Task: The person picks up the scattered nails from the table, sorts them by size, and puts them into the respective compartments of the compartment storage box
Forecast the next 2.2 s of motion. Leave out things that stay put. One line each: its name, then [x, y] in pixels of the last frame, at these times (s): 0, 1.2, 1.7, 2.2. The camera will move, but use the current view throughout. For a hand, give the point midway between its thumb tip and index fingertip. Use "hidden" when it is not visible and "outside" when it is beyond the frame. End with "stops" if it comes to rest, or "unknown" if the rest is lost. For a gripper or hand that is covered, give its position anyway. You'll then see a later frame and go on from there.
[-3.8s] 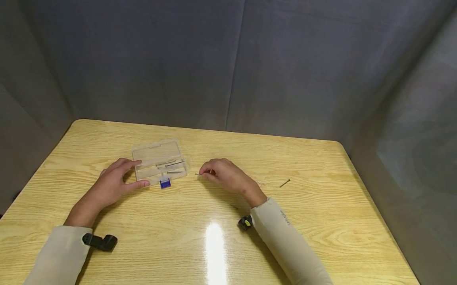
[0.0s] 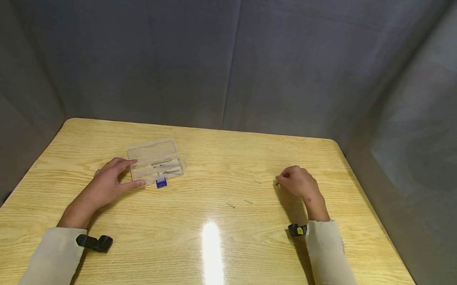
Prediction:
long dark nail: [278, 183] [276, 179] [275, 181] [264, 178]

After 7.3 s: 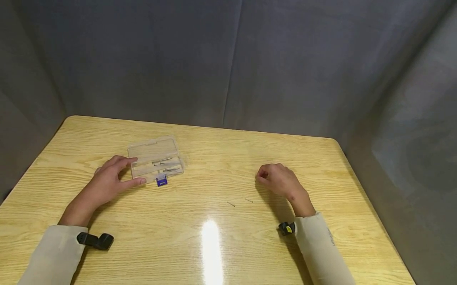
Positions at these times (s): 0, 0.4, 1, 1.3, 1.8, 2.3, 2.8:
small thin silver nail: [257, 180] [258, 181] [257, 186] [255, 188] [240, 183] [213, 178] [181, 175]
right hand: [256, 177] [259, 178] [259, 182] [257, 183] [244, 183] [220, 178] [192, 173]

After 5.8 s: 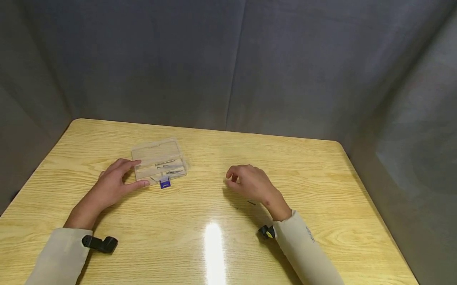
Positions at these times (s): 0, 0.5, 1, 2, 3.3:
small gray nail: [251, 203] [251, 203] [251, 203] [252, 203] [217, 198]

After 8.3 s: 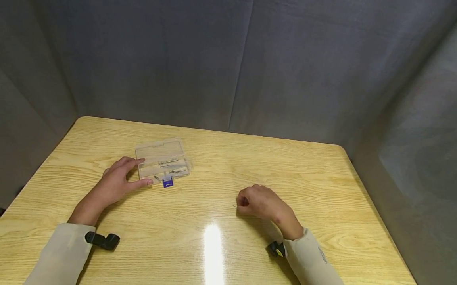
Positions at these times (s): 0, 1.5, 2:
small gray nail: [236, 207] [203, 191] [182, 181]
right hand: [241, 206] [214, 188] [194, 182]

